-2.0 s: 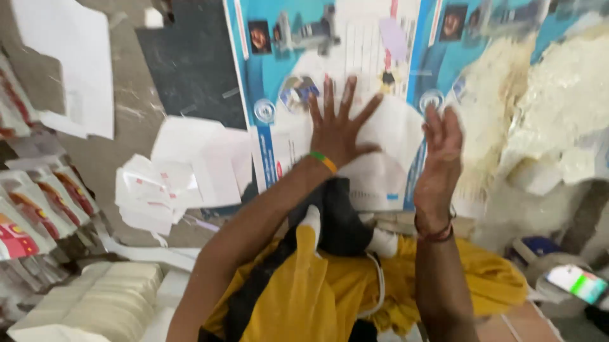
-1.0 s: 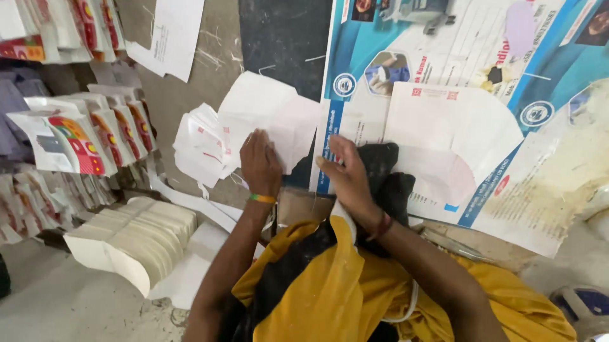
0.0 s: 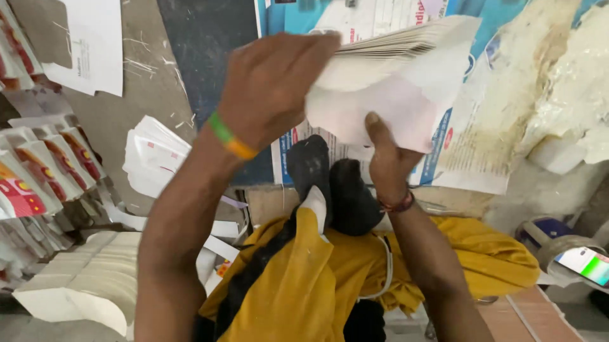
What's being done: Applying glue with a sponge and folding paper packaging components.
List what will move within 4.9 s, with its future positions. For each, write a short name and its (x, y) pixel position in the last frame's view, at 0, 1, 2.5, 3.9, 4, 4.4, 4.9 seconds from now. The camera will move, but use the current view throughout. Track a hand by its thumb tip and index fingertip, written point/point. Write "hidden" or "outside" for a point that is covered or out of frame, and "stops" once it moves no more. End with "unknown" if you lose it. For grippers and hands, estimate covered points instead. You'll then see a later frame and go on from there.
stack of white paper blanks with red print: (388, 87) (362, 91) (355, 79) (351, 86) (354, 74) (348, 86) (346, 77)
left hand: (301, 65)/(330, 38) (331, 111)/(343, 94) (325, 101)/(332, 83) (321, 109)/(331, 85) (318, 88)/(330, 68) (318, 103)/(326, 81) (315, 98)/(322, 79)
right hand: (366, 124)/(376, 115) (413, 85)/(436, 74) (386, 99)/(398, 76) (392, 91)/(416, 64) (402, 79)/(403, 59) (400, 74)/(410, 67) (380, 84)/(392, 66)

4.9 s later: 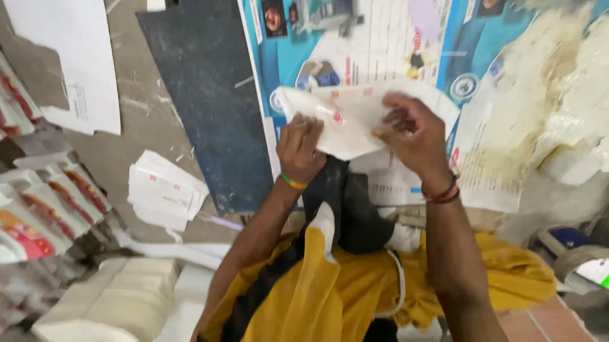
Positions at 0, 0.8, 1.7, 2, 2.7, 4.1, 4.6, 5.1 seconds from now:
stack of white paper blanks with red print: (341, 119) (338, 125) (336, 119) (340, 121) (332, 110) (334, 107) (331, 98) (327, 112)
left hand: (312, 135)/(318, 118) (315, 146)/(314, 129) (321, 149)/(325, 134) (321, 129)/(329, 121) (310, 134)/(310, 123) (310, 129)/(307, 121) (311, 138)/(305, 121) (303, 147)/(303, 127)
right hand: (374, 121)/(386, 105) (372, 135)/(388, 105) (368, 140)/(366, 131) (351, 137)/(361, 124) (364, 146)/(384, 90) (350, 132)/(359, 104) (347, 133)/(355, 100) (349, 136)/(360, 103)

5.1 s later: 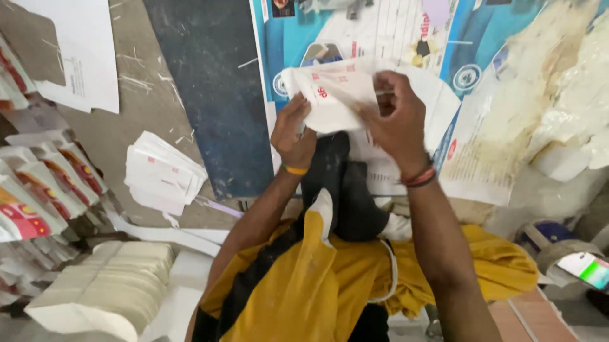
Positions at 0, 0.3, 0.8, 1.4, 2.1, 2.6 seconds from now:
left hand: (309, 131)/(309, 110) (310, 121)/(308, 101) (312, 118)/(308, 100) (310, 132)/(309, 111) (315, 128)/(301, 103) (362, 118)/(360, 88)
right hand: (357, 120)/(369, 86) (377, 89)/(388, 79) (378, 83)/(384, 74) (346, 122)/(359, 86) (338, 127)/(351, 88) (404, 247)/(405, 222)

